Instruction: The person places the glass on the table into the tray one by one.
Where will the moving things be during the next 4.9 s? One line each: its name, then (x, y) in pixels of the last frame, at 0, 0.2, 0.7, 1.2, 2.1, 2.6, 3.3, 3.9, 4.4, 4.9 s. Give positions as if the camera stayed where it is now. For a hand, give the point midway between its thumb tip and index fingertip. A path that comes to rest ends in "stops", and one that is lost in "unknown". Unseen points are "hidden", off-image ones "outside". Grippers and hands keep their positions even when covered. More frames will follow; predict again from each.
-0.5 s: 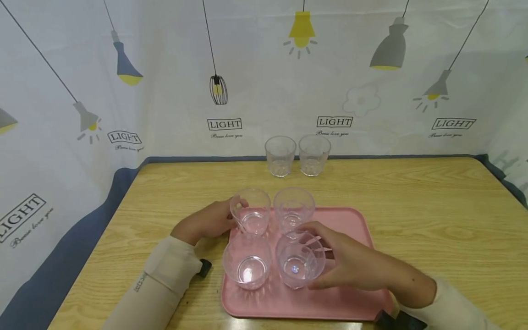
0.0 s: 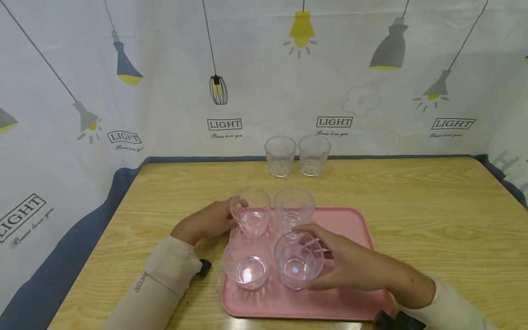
right hand: (298, 252) (299, 252) (310, 240) (318, 216) (328, 164) (320, 150) (315, 144) stops

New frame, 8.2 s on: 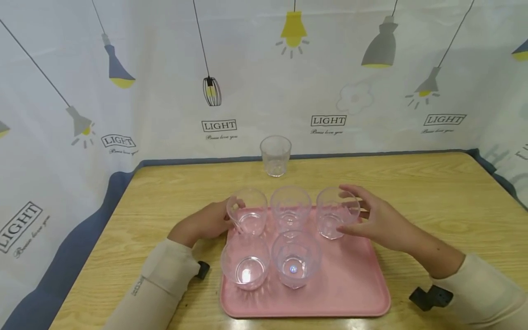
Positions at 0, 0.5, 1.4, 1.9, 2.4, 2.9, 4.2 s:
right hand: (334, 204) (338, 181) (316, 148) (303, 146) (294, 145) (286, 144) (276, 148)

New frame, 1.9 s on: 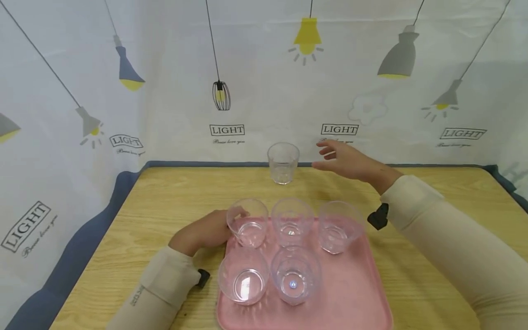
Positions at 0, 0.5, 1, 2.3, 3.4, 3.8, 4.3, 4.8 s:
clear glass: (283, 163) (283, 163) (283, 163) (281, 162) (285, 170) (289, 172) (301, 166) (322, 167)
right hand: (312, 154) (302, 152) (294, 151) (284, 154) (284, 163) (289, 165) (303, 158) (325, 158)

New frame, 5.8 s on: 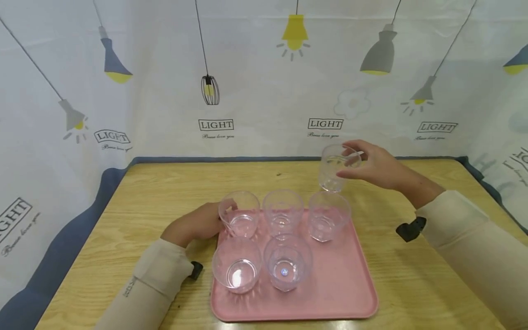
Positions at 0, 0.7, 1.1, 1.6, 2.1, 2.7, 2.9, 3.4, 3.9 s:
clear glass: (337, 168) (349, 177) (358, 183) (364, 192) (371, 205) (372, 224) (370, 233) (356, 247) (347, 256)
right hand: (336, 159) (349, 168) (357, 174) (362, 185) (367, 197) (369, 218) (365, 225) (352, 241) (343, 248)

